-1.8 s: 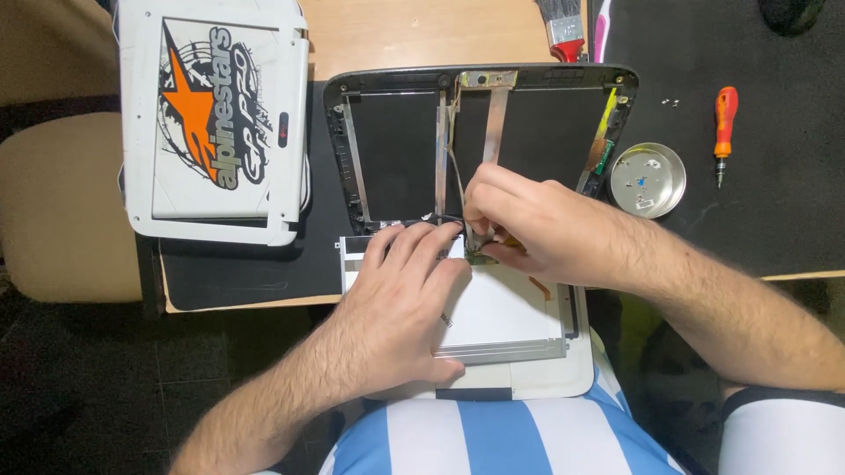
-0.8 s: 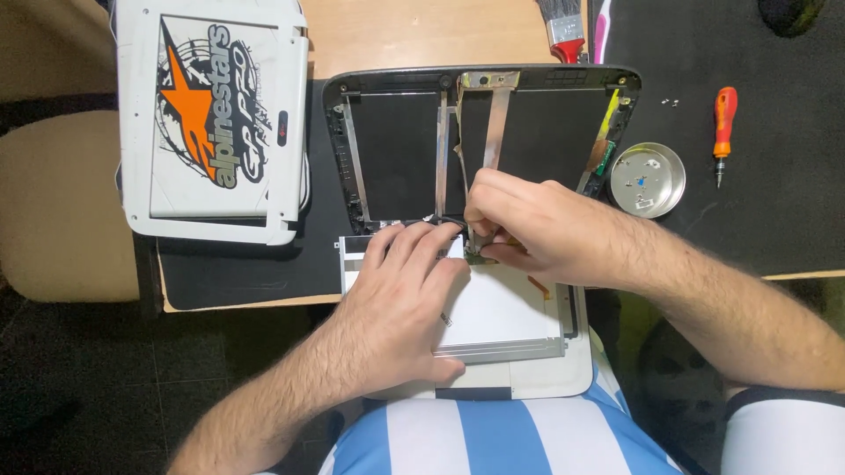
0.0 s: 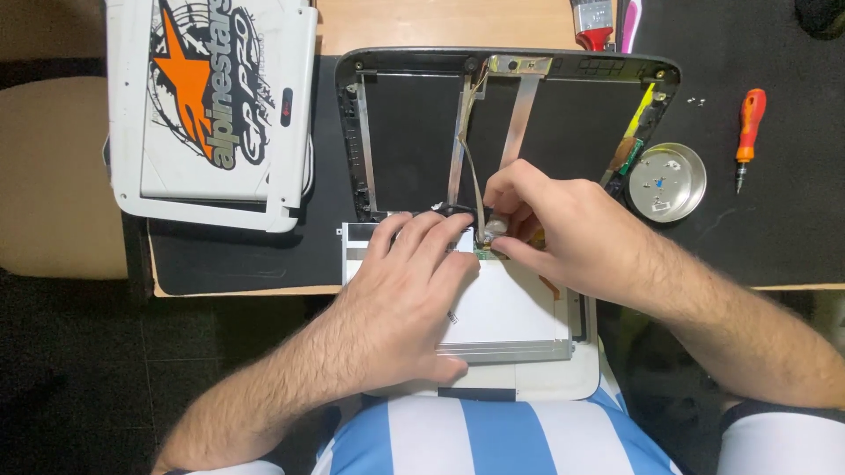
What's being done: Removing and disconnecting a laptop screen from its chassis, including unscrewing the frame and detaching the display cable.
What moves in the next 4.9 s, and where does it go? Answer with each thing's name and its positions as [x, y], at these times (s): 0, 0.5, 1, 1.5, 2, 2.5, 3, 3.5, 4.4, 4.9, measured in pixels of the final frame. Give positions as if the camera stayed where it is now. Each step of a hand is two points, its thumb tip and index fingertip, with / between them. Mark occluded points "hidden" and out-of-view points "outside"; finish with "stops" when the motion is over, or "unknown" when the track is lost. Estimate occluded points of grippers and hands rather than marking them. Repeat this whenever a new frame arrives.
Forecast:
right hand: [496, 248]/[497, 209] [502, 242]/[502, 218] [499, 245]/[501, 221] [503, 246]/[506, 225] [505, 250]/[510, 231] [514, 254]/[514, 234] [513, 244]/[507, 225] [515, 244]/[506, 228] [518, 238]/[506, 217] [515, 245]/[503, 216]

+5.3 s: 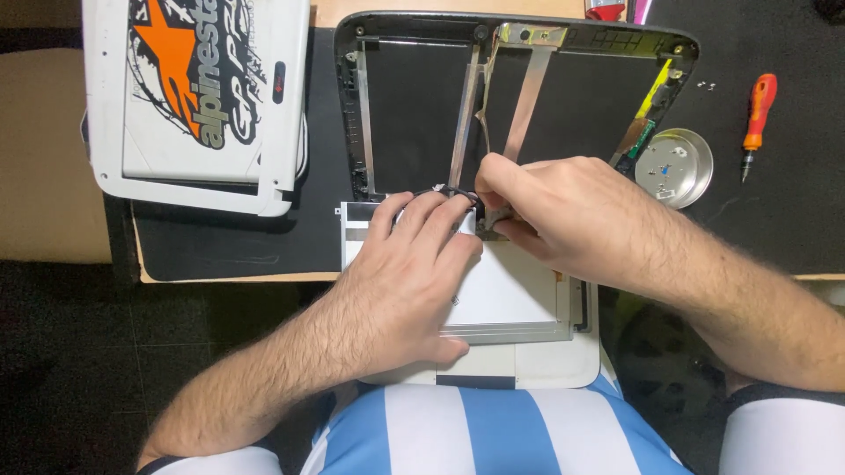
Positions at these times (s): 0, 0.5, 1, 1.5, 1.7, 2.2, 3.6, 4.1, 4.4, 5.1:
gray display cable: [486, 135] [488, 136] [485, 138] [484, 134] [484, 135] [485, 138] [468, 138] [464, 130] [458, 128] [471, 140]
right hand: [514, 225]/[508, 204] [508, 223]/[504, 201] [510, 222]/[502, 206] [505, 222]/[500, 196] [503, 242]/[501, 201] [513, 229]/[498, 206] [515, 239]/[513, 216] [510, 209]/[510, 207] [510, 205]/[507, 203] [501, 227]/[501, 219]

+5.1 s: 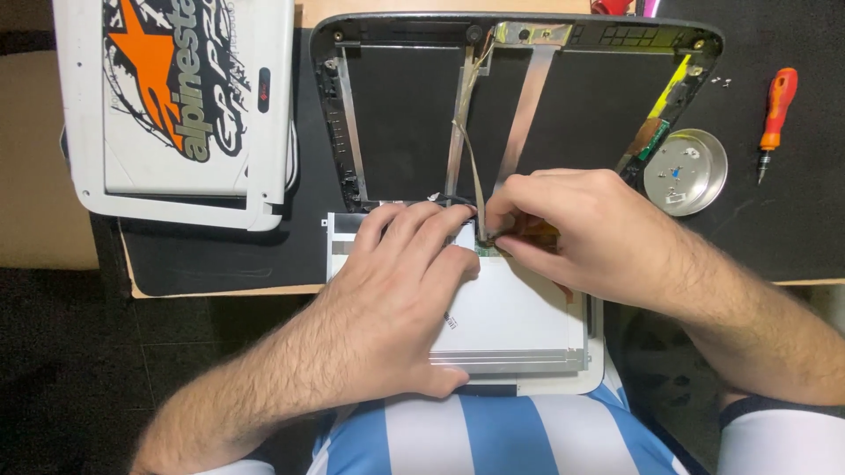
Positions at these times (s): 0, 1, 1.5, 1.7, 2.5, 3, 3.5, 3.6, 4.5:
silver-framed LCD screen panel: [457, 293] [452, 274] stops
left hand: [455, 384]/[464, 271] [451, 344]/[463, 258] [452, 352]/[459, 259] [452, 351]/[459, 262] [452, 355]/[458, 262] [451, 353]/[458, 264] [450, 349]/[457, 265] [448, 351]/[461, 261] [452, 352]/[480, 236]
right hand: [501, 242]/[501, 233] [513, 223]/[514, 226] [511, 229]/[516, 203] [510, 228]/[515, 201] [503, 247]/[495, 204] [508, 226]/[501, 195] [509, 225]/[505, 191] [508, 224]/[509, 194] [526, 233]/[500, 201]

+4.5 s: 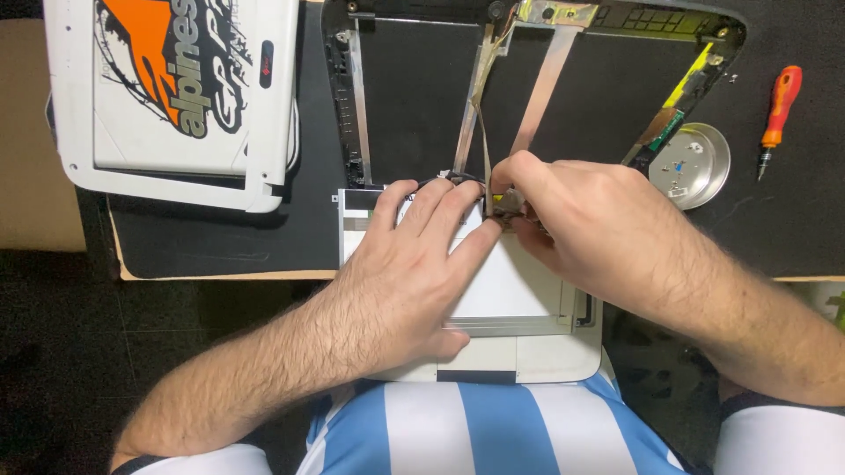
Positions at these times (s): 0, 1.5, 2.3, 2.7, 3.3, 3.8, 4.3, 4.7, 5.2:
silver-framed LCD screen panel: [457, 263] [462, 265] [475, 285] [478, 294] [480, 292] [481, 288] [491, 234] [499, 157] [512, 139]
white netbook chassis with black lid: [482, 190] [482, 190] [482, 190] [482, 190] [482, 190] [482, 190] [482, 190] [482, 190] [491, 205]
gray display cable: [482, 125] [483, 124] [462, 119] [465, 121] [462, 110] [467, 110] [461, 106] [507, 4] [507, 4]
left hand: [453, 339]/[488, 222] [462, 343]/[492, 219] [461, 371]/[504, 223] [460, 386]/[487, 249] [456, 379]/[484, 245] [449, 375]/[479, 218] [232, 298]/[342, 195] [317, 173]/[331, 159] [387, 215]/[339, 129]
right hand: [533, 221]/[509, 187] [531, 207]/[536, 186] [599, 389]/[541, 236] [549, 268]/[531, 233] [530, 242]/[512, 230] [529, 264]/[512, 242] [570, 253]/[534, 204] [573, 177]/[609, 125] [603, 169]/[643, 138]

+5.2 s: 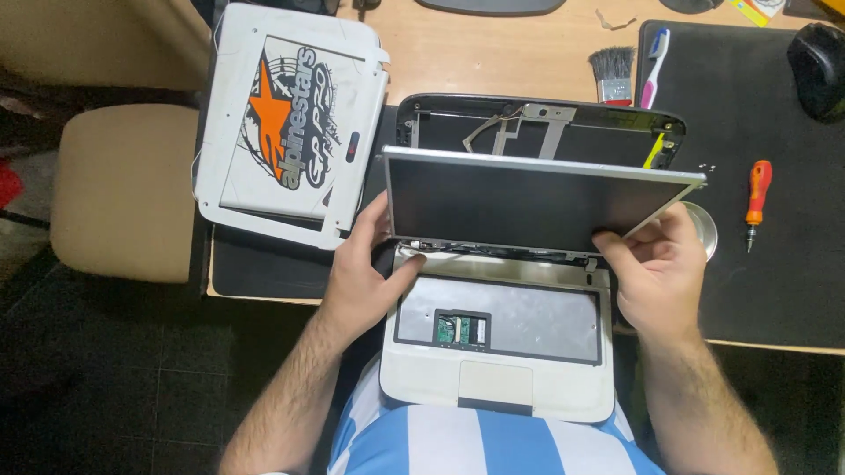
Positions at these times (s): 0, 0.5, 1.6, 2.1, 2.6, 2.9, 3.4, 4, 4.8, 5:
silver-framed LCD screen panel: [523, 206] [536, 194] [531, 189] [535, 190] [529, 188] [526, 184] [520, 184] [517, 183] [526, 182] [526, 180]
left hand: [421, 257]/[393, 190] [404, 239]/[405, 191] [407, 233]/[394, 187] [410, 231]/[397, 187] [407, 232]/[395, 188] [408, 229]/[393, 185] [406, 229]/[391, 185] [405, 227]/[389, 183] [416, 235]/[397, 182] [421, 235]/[397, 179]
right hand: [600, 235]/[629, 211] [613, 232]/[638, 204] [609, 225]/[660, 176] [610, 226]/[666, 178] [612, 221]/[662, 173] [602, 216]/[662, 166] [612, 224]/[649, 173] [618, 241]/[666, 166] stops

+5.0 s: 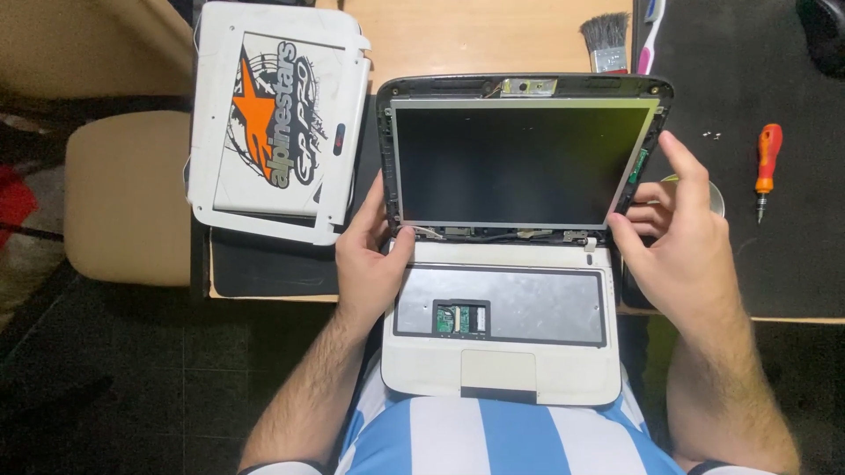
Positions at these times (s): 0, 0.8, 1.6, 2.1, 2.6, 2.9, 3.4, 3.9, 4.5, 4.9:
left hand: [412, 227]/[384, 172] [428, 228]/[398, 169] [423, 236]/[397, 167] [419, 236]/[395, 170] [418, 236]/[395, 170] [417, 237]/[394, 169] [409, 234]/[385, 168] [401, 231]/[385, 167] [410, 232]/[388, 170] [415, 226]/[369, 162]
right hand: [617, 221]/[667, 138] [614, 220]/[659, 143] [452, 253]/[457, 248] [450, 250]/[457, 247] [457, 255]/[459, 249] [454, 258]/[444, 244] [456, 260]/[442, 241] [455, 262]/[444, 244] [550, 223]/[556, 223] [615, 221]/[662, 162]

